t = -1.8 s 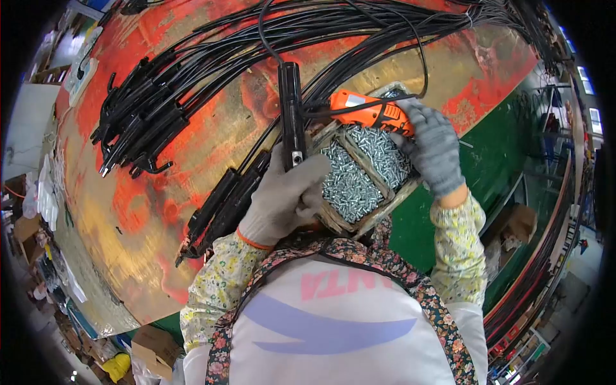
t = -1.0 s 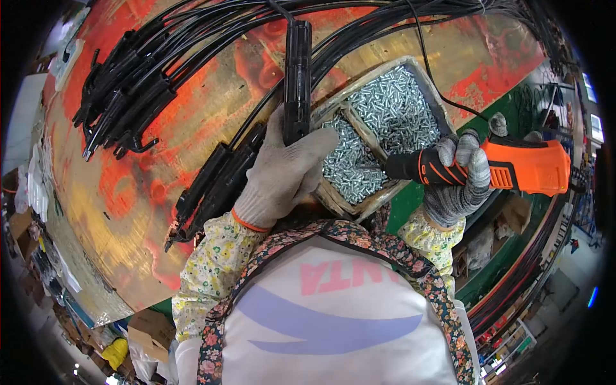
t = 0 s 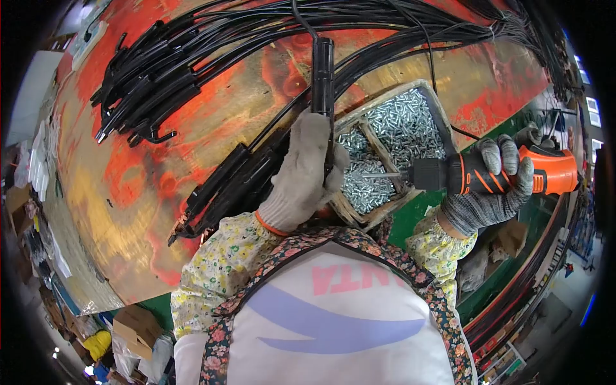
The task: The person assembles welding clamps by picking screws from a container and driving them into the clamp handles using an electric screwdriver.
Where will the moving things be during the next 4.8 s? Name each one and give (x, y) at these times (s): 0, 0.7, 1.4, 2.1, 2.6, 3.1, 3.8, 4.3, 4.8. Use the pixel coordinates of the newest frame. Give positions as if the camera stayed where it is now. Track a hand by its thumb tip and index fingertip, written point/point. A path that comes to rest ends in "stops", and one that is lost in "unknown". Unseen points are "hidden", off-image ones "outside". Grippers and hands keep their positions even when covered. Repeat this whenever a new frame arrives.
orange electric screwdriver: (501, 172) (484, 183) (489, 179) (512, 161) (511, 153) (516, 151) (504, 154) (491, 149) (482, 140)
black welding clamp with cable: (322, 108) (324, 113) (324, 111) (307, 105) (306, 105) (308, 106) (324, 112) (328, 112) (334, 114)
left hand: (312, 110)/(336, 151) (294, 113)/(333, 150) (292, 105)/(330, 130) (351, 145)/(335, 113) (351, 147)/(334, 113) (351, 148)/(334, 116) (356, 155)/(311, 124) (355, 150)/(316, 124) (352, 144)/(322, 122)
right hand: (528, 169)/(529, 132) (501, 186)/(518, 124) (444, 159)/(431, 155) (511, 143)/(524, 124) (509, 134)/(522, 115) (517, 136)/(530, 117) (527, 159)/(510, 153) (503, 152)/(497, 131) (480, 137)/(470, 125)

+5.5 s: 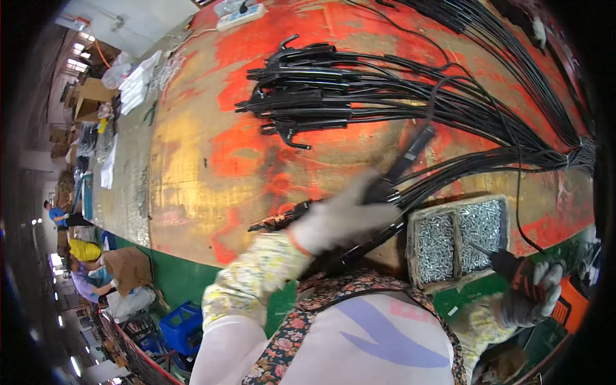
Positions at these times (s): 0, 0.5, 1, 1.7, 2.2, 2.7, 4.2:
orange electric screwdriver: (544, 286) (489, 207) (492, 224) stops
black welding clamp with cable: (390, 178) (293, 138) stops
black welding clamp with cable: (298, 212) (298, 212) (298, 212) (303, 214) (325, 220) (396, 189) (447, 179)
left hand: (391, 214)/(379, 175) (271, 142)/(278, 126) (269, 241)/(269, 239) (264, 233)/(264, 233) (242, 243)/(236, 233) (354, 215)/(355, 177) (447, 170)/(436, 121)
right hand: (552, 290)/(548, 273) (494, 226)/(502, 202) (462, 240)/(466, 216) (407, 262)/(406, 239) (411, 146)/(384, 130) (461, 96)/(428, 85) (503, 87)/(495, 67)

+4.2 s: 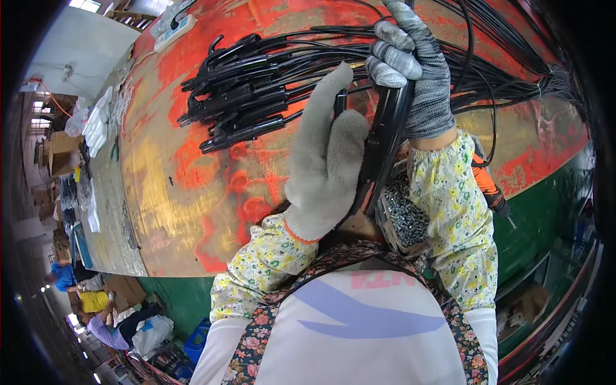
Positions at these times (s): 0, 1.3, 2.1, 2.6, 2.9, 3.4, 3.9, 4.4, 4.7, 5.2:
orange electric screwdriver: (483, 181) (462, 159) (493, 220) (502, 227) (526, 223) (509, 219) (503, 223) (501, 204) (529, 229) (536, 243)
black welding clamp with cable: (385, 130) (379, 135) (379, 140) (382, 139) (392, 138) (391, 142) (392, 143) (388, 143) (385, 140) (390, 139)
left hand: (360, 118)/(340, 71) (392, 160)/(387, 176) (398, 171)/(395, 171) (403, 170)/(391, 158) (390, 147)/(398, 157) (373, 139)/(396, 166) (380, 142)/(388, 154) (367, 138)/(391, 174) (379, 146)/(395, 178) (410, 172)/(403, 183)
right hand: (417, 13)/outside (469, 186)/(487, 162) (480, 218)/(507, 172) (505, 225)/(521, 185) (550, 222)/(554, 186) (524, 219)/(538, 177) (487, 237)/(531, 177) (486, 197)/(513, 141) (542, 232)/(560, 189) (535, 226)/(555, 210)

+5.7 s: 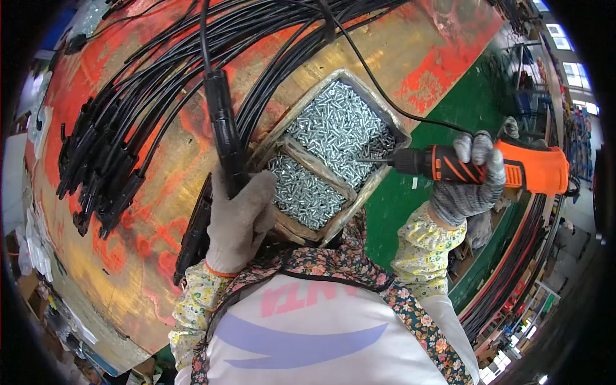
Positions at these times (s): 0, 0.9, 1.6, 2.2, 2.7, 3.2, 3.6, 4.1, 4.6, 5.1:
orange electric screwdriver: (486, 166) (392, 101) (388, 100) (372, 184) (336, 168) (494, 165) (342, 103) (350, 114) stops
black welding clamp with cable: (227, 142) (240, 137) (238, 140) (249, 138) (249, 139) (158, 188) (118, 206) (133, 249) stops
black welding clamp with cable: hidden (208, 217) (208, 217) (208, 217) (208, 217) (208, 217) (208, 217) (206, 225) (182, 242) (192, 193)
left hand: (267, 177)/(262, 176) (263, 191)/(245, 156) (263, 187)/(242, 157) (265, 183)/(240, 156) (263, 182)/(244, 158) (165, 224)/(124, 198) (101, 245)/(88, 227) (201, 297)/(190, 295) (149, 333)/(142, 330) (152, 304)/(133, 275)
right hand: (496, 159)/(501, 120) (414, 77)/(397, 41) (409, 72)/(391, 63) (338, 204)/(347, 102) (262, 191)/(277, 51) (514, 175)/(495, 124) (353, 121)/(331, 89) (280, 221)/(263, 191) (183, 247)/(171, 240) (86, 148)/(88, 141)

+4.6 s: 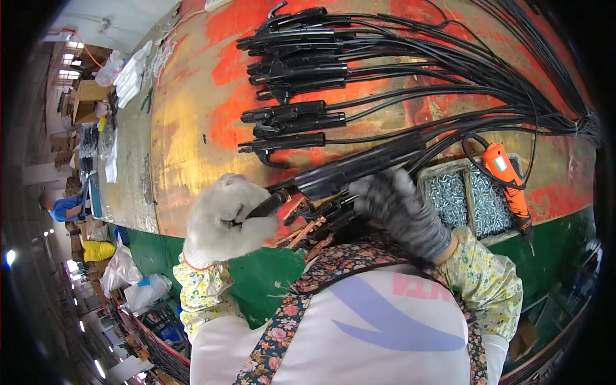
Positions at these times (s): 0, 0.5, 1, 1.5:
black welding clamp with cable: (337, 175) (386, 149) (404, 149) (413, 133)
left hand: (266, 216)/(263, 207) (325, 194)/(341, 157) (400, 113)/(398, 77) (413, 109)/(408, 68)
right hand: (395, 177)/(370, 165) (439, 58)/(411, 47) (457, 46)/(449, 41) (460, 39)/(458, 42)

